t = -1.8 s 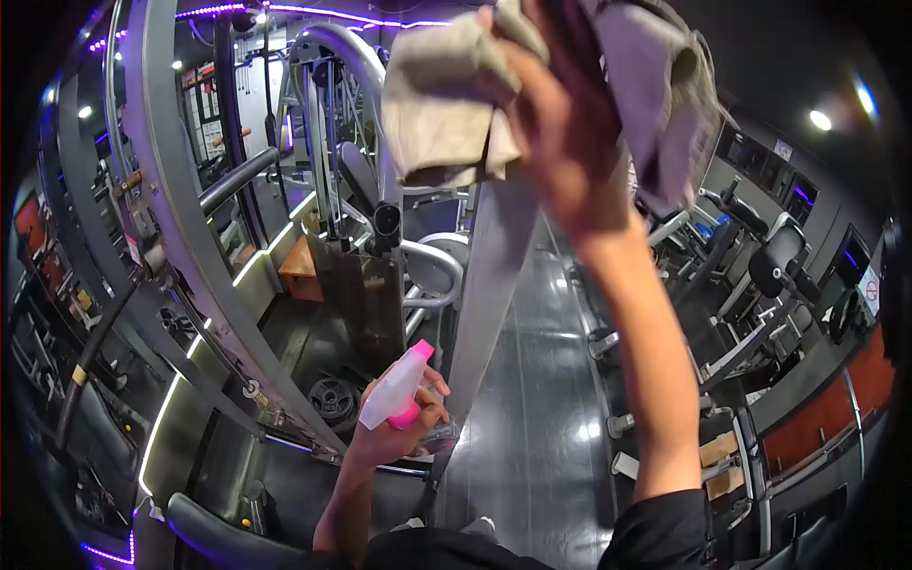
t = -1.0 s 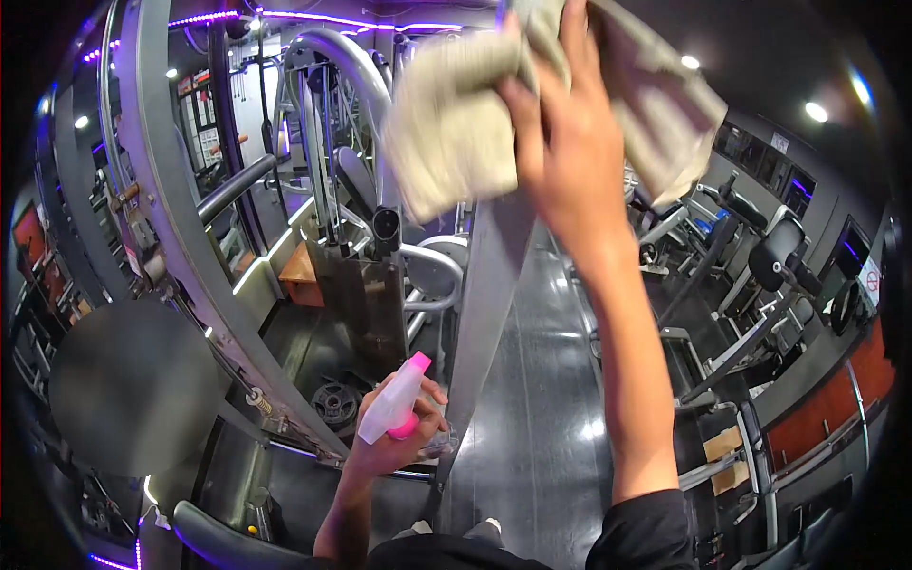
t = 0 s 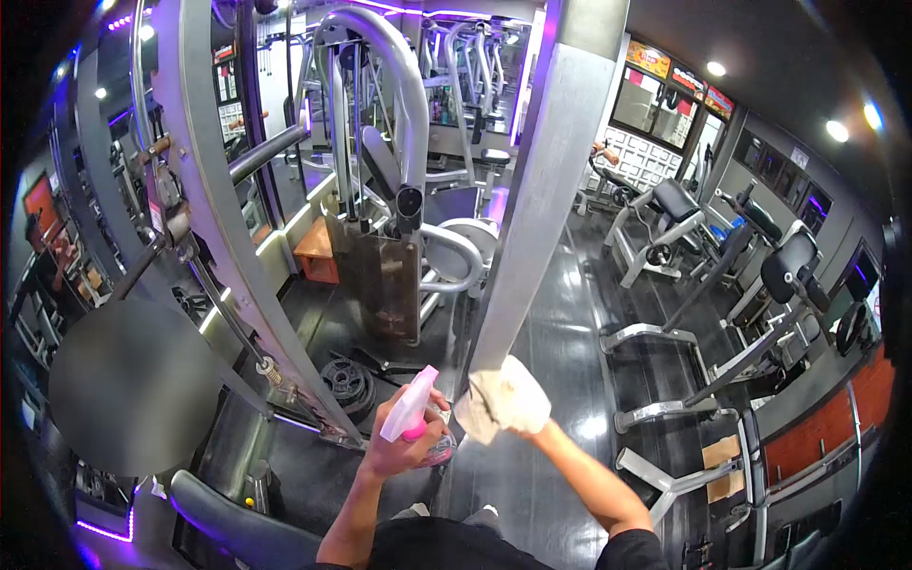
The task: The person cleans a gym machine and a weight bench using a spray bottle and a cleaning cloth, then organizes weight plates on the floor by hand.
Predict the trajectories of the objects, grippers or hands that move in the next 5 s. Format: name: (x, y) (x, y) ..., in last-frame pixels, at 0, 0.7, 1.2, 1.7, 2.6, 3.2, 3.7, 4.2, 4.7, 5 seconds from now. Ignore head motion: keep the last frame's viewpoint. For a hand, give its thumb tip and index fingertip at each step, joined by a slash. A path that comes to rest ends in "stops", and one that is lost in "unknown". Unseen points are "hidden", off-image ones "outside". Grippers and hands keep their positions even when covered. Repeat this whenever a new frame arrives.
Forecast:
spray bottle with pink nozzle: (416, 419) (414, 408) (431, 399) (418, 398) (410, 407) (399, 412) (415, 405) (427, 408) (422, 362) (426, 347)
beige cleaning cloth: (502, 399) (626, 7) (591, 181) (531, 248) (468, 245) (442, 331) (537, 266) (514, 309) outside outside
left hand: (439, 423)/(439, 394) (438, 413)/(436, 386) (453, 403)/(456, 375) (443, 405)/(445, 383) (432, 413)/(436, 394) (422, 418)/(419, 390) (441, 413)/(438, 385) (451, 413)/(454, 384) (450, 375)/(458, 352) (458, 361)/(465, 346)
right hand: (483, 399)/(475, 383) outside (604, 136)/(601, 119) (511, 242)/(520, 183) (467, 269)/(466, 250) (432, 348)/(432, 326) (508, 269)/(504, 216) (502, 306)/(506, 260) outside unknown

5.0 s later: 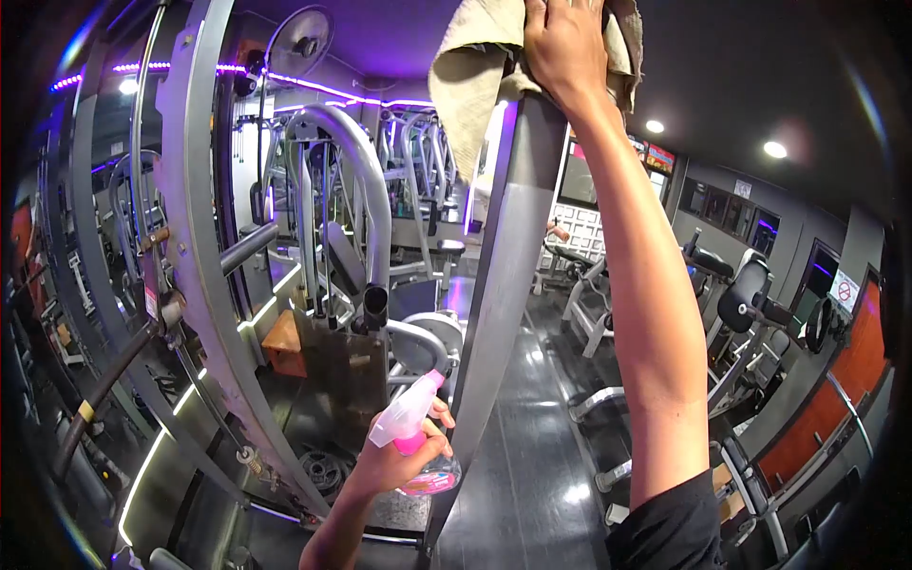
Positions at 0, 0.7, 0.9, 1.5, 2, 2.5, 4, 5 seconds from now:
spray bottle with pink nozzle: (413, 432) (406, 491) (411, 513) (416, 529) (410, 524) (413, 524) (424, 533) outside
beige cleaning cloth: (530, 57) (468, 403) (452, 462) (476, 431) (472, 441) (490, 420) (486, 409) outside
left hand: (441, 441)/(446, 428) (425, 495)/(425, 474) (427, 514)/(425, 497) (431, 528)/(431, 525) (427, 524)/(426, 510) (428, 526)/(425, 506) (443, 535)/(434, 516) outside
right hand: outside (461, 407)/(463, 376) (450, 474)/(456, 450) (467, 446)/(490, 418) (452, 454)/(447, 431) (462, 427)/(472, 396) (487, 415)/(523, 386) (459, 544)/(448, 555)

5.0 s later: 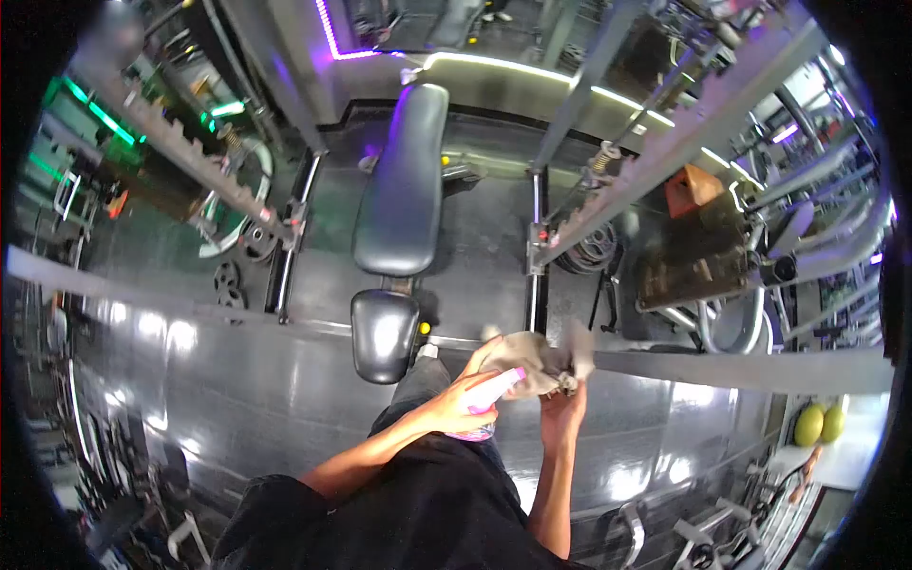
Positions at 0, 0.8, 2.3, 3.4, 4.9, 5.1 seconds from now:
spray bottle with pink nozzle: (482, 403) (379, 405) (396, 370) (418, 377) (366, 388) (357, 396)
beige cleaning cloth: (539, 362) (353, 366) (354, 379) (370, 288) (361, 365) (350, 370)
left hand: (494, 408)/(518, 376) (392, 413)/(381, 373) (335, 373)/(347, 371) (381, 291)/(380, 287) (360, 383)/(357, 364) (360, 418)/(353, 377)
right hand: (583, 380)/(566, 366) (375, 435)/(379, 380) (386, 356)/(391, 358) (413, 368)/(413, 372) (355, 382)/(363, 370) (343, 392)/(353, 377)

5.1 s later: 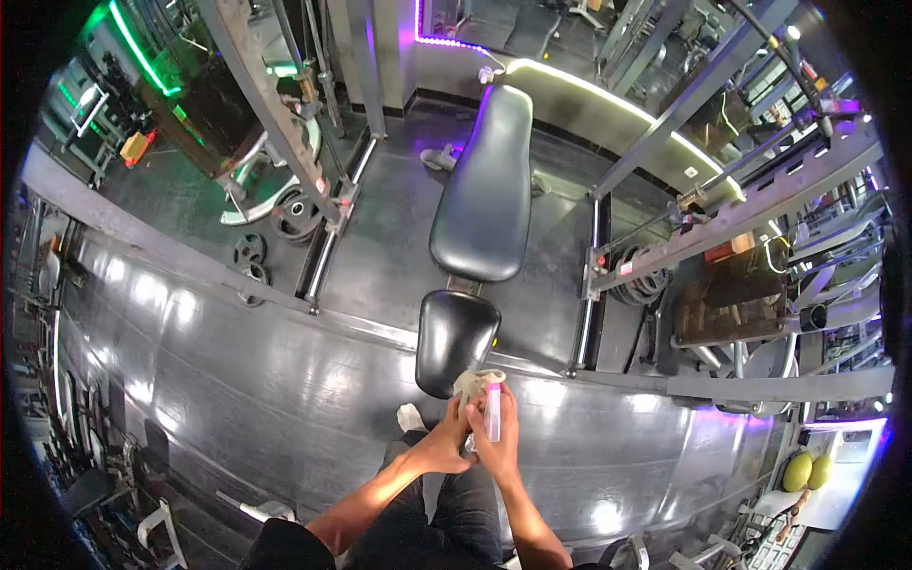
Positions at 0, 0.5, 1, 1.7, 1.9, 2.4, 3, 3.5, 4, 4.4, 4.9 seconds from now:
spray bottle with pink nozzle: (490, 418) (501, 489) (576, 483) (490, 298) (477, 243) (475, 181) (440, 189) (442, 211) (454, 221) (449, 212) (482, 281)
beige cleaning cloth: (476, 385) (481, 408) (537, 391) (562, 329) (540, 310) (496, 230) (459, 225) (453, 236) (482, 270) (510, 207) (477, 286)
left hand: (481, 443)/(482, 394) (499, 449)/(487, 411) (547, 444)/(566, 415) (467, 336)/(466, 306) (465, 273)/(464, 271) (475, 212)/(471, 215) (436, 239)/(435, 239) (442, 261)/(440, 261) (449, 272)/(447, 271) (435, 264)/(434, 263) (453, 321)/(456, 316)
right hand: (470, 412)/(485, 394) (464, 463)/(493, 422) (551, 413)/(547, 385) (589, 324)/(566, 318) (557, 306)/(545, 305) (493, 245)/(501, 232) (463, 237)/(453, 230) (453, 248)/(444, 245) (483, 283)/(472, 277) (508, 219)/(509, 208) (475, 289)/(483, 280)

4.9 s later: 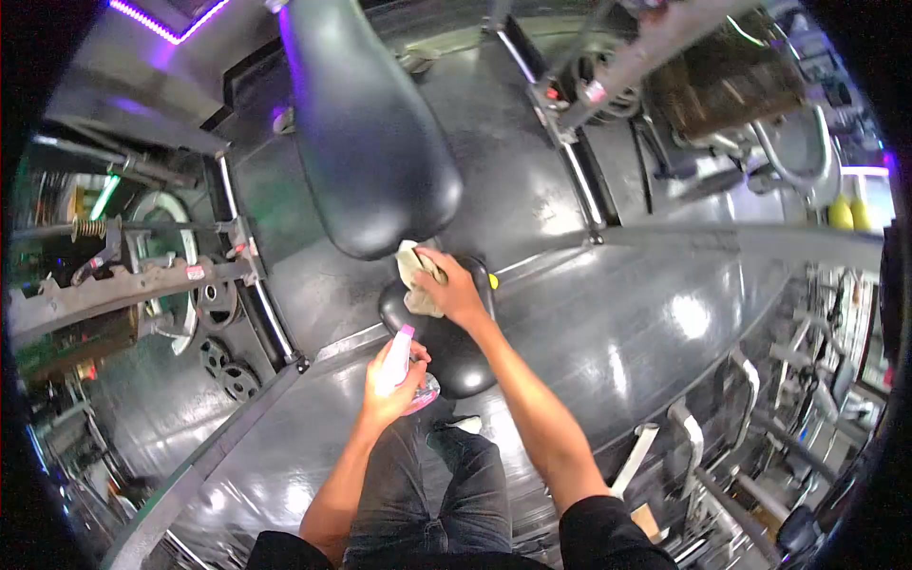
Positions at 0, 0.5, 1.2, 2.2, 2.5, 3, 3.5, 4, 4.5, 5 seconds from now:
spray bottle with pink nozzle: (406, 369) (555, 476) (659, 514) (658, 394) stops
beige cleaning cloth: (420, 276) (574, 473) (642, 496) (638, 408) (639, 404) stops
left hand: (422, 364)/(421, 352) (560, 469)/(563, 451) (646, 524)/(655, 506) (653, 400)/(654, 391) (653, 396)/(653, 388) (646, 396)/(652, 385) (623, 430)/(617, 424) (711, 489)/(706, 478) outside outside
right hand: (422, 277)/(424, 252) (576, 485)/(583, 452) (637, 506)/(636, 489) (637, 412)/(634, 413) (639, 407)/(635, 409) (635, 412)/(631, 412) (642, 454)/(637, 447) (719, 499)/(717, 492) (708, 530)/(703, 524) outside

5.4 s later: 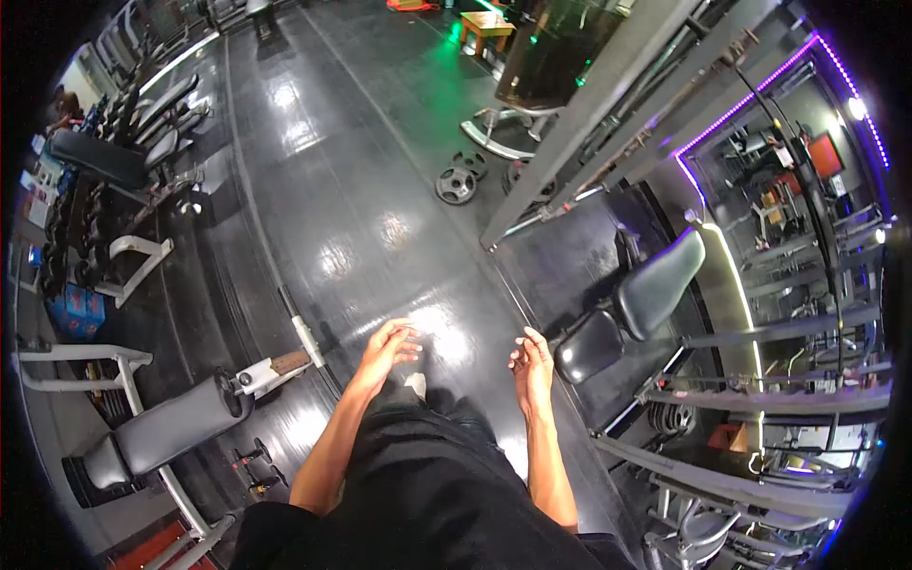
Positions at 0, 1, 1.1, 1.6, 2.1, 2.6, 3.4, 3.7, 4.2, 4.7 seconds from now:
small black 5 kg weight plate: (455, 185) (455, 185) (455, 185) (455, 185) (455, 185) (455, 185) (449, 191) (450, 176) (463, 157) (505, 167)
left hand: (404, 331)/(414, 323) (394, 102)/(401, 107) (396, 91)/(404, 96) (433, 81)/(435, 90) (434, 145)/(434, 147) (445, 173)/(440, 171) (449, 172)/(437, 178) (457, 160)/(445, 163) (477, 143)/(477, 142) (514, 153)/(517, 151)
right hand: (526, 341)/(523, 330) (476, 142)/(480, 138) (477, 138)/(481, 136) (465, 136)/(469, 141) (473, 174)/(476, 177) (472, 197)/(475, 202) (465, 197)/(469, 204) (468, 185)/(462, 193) (468, 172)/(457, 181) (512, 181)/(499, 187)

